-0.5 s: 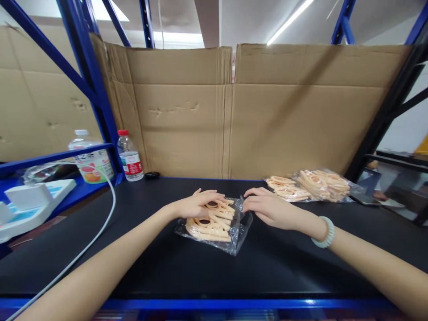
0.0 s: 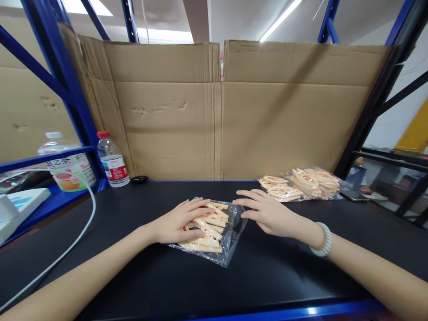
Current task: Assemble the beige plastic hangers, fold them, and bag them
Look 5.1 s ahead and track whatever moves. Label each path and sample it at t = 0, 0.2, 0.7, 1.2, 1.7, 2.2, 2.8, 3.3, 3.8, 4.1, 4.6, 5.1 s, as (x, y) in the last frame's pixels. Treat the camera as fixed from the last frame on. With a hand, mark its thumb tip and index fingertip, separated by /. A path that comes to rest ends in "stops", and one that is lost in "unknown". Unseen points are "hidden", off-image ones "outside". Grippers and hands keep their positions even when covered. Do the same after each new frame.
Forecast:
clear plastic bag: (209, 231) (213, 230) (220, 232) (220, 228) (220, 229) (219, 230) (219, 231) (219, 231) (221, 231) (221, 233) (225, 232) (226, 230)
folded beige plastic hanger: hidden hidden hidden hidden hidden hidden hidden hidden (222, 213) (225, 216) (234, 217) (242, 190)
left hand: (203, 235)/(214, 212) (206, 233)/(215, 212) (211, 232)/(218, 211) (209, 231)/(217, 209) (209, 231)/(216, 206) (209, 231)/(215, 208) stops
right hand: (255, 214)/(242, 220) (256, 216)/(245, 221) (253, 224)/(240, 232) (249, 225)/(232, 220) (243, 232)/(224, 219) (232, 227)/(212, 222) (228, 228)/(214, 214) (223, 225)/(209, 213) (228, 230)/(213, 209) (236, 226)/(220, 213) (258, 219)/(238, 212) (255, 192)/(246, 185)

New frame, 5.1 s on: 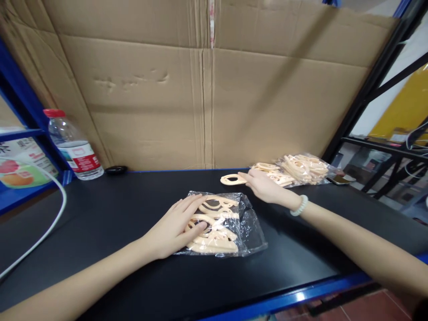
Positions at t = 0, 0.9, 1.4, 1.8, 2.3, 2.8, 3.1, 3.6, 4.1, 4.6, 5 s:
folded beige plastic hanger: (235, 179) (228, 188) stops
folded beige plastic hanger: (214, 225) (214, 227) (216, 219) (255, 183) (227, 183) stops
folded beige plastic hanger: (213, 244) (213, 244) (213, 244) (213, 244) (213, 244) (213, 244) (214, 231) (215, 223) (230, 208) (235, 181) (227, 180)
right hand: (249, 181)/(239, 174) (227, 251)/(242, 241) (232, 226)/(230, 226) (265, 166)/(261, 169) (249, 181)/(246, 176) (231, 245)/(228, 224) (229, 236)/(226, 225) (230, 221)/(230, 224) (245, 191)/(239, 189) (254, 172)/(252, 170) (251, 198)/(245, 207)

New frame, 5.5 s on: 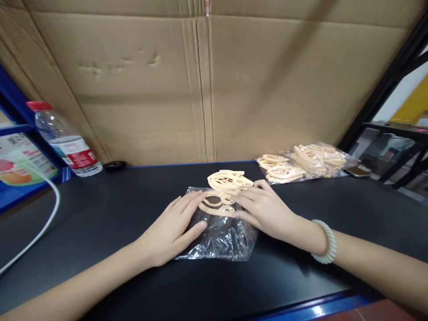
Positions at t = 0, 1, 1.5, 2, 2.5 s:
clear plastic bag: (216, 227) (217, 228) (208, 220) (175, 208) (159, 197)
beige folding hanger with hook: (219, 203) (221, 201) (235, 184) (233, 177) (229, 178)
left hand: (204, 223)/(210, 197) (205, 224)/(210, 197) (198, 221)/(201, 191) (161, 202)/(168, 183) (182, 202)/(182, 196)
right hand: (234, 211)/(233, 206) (235, 209)/(226, 203) (256, 173)/(248, 174) (253, 174)/(250, 173) (241, 191)/(235, 174)

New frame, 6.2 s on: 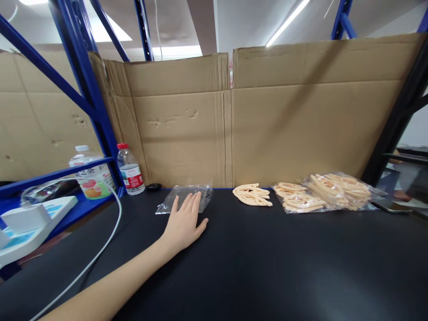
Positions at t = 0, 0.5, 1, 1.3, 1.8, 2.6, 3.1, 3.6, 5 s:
beige folding hanger with hook: (251, 191) (251, 193) (257, 200) (254, 229) (247, 223) (253, 232) (243, 256) (236, 258) (228, 235)
small beige hanger end piece: hidden hidden hidden hidden hidden (294, 209) (282, 222) (277, 227) (268, 211)
left hand: (204, 218)/(202, 195) (243, 241)/(248, 237) (241, 234)/(253, 225) (241, 228)/(243, 210) (237, 221)/(240, 215) (252, 244)/(261, 230) (256, 235)/(256, 236) (256, 240)/(253, 259) (239, 210)/(244, 216)

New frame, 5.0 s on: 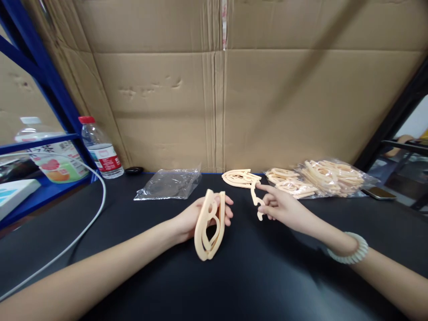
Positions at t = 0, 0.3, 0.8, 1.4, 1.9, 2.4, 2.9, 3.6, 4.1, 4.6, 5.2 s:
beige folding hanger with hook: (211, 225) (213, 215) (218, 222) (224, 217) (222, 209) (221, 207) (218, 203) (221, 205) (225, 218) (224, 221) (221, 231)
curved beige hanger arm: (221, 218) (222, 210) (228, 217) (248, 212) (261, 207) (263, 208) (252, 203) stops
small beige hanger end piece: hidden hidden hidden hidden hidden hidden hidden hidden (233, 202) (234, 201) (255, 223)
left hand: (225, 198)/(231, 204) (215, 196)/(221, 191) (219, 198)/(227, 197) (232, 206)/(235, 220) (234, 209)/(233, 214) (229, 199)/(229, 208) (223, 195)/(225, 202) (226, 198)/(226, 196) (231, 209)/(234, 206) (232, 209)/(232, 208) (222, 216)/(231, 208)
right hand: (257, 206)/(252, 190) (261, 207)/(255, 192) (232, 245)/(225, 237) (241, 229)/(240, 231) (249, 216)/(247, 223) (252, 219)/(248, 230) (253, 216)/(243, 221) (251, 221)/(242, 212) (247, 233)/(234, 229) (244, 235)/(231, 212) (246, 210)/(242, 206)

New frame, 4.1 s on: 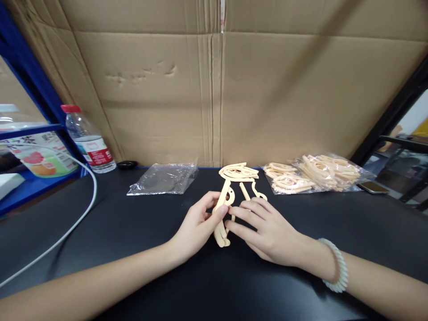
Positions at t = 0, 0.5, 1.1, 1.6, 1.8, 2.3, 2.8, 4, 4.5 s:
beige folding hanger with hook: (222, 214) (221, 217) (218, 227) (220, 226) (221, 226) (206, 238) (214, 222) (227, 212) (220, 217)
small beige hanger end piece: (231, 198) (231, 197) (253, 219) (257, 233) (258, 239) (268, 225) (258, 195) (253, 193) (253, 193)
left hand: (228, 205)/(231, 201) (229, 205)/(229, 203) (219, 211)/(228, 203) (224, 214)/(230, 213) (221, 217)/(226, 223) (221, 207)/(217, 217) (215, 189)/(212, 202) (220, 208)/(223, 191) (234, 229)/(232, 233)
right hand: (244, 229)/(230, 224) (242, 231)/(228, 208) (243, 205)/(239, 201) (239, 215)/(232, 227) (237, 215)/(233, 230) (255, 200)/(249, 214) (265, 193)/(250, 197) (242, 232)/(240, 228) (239, 233)/(244, 234)

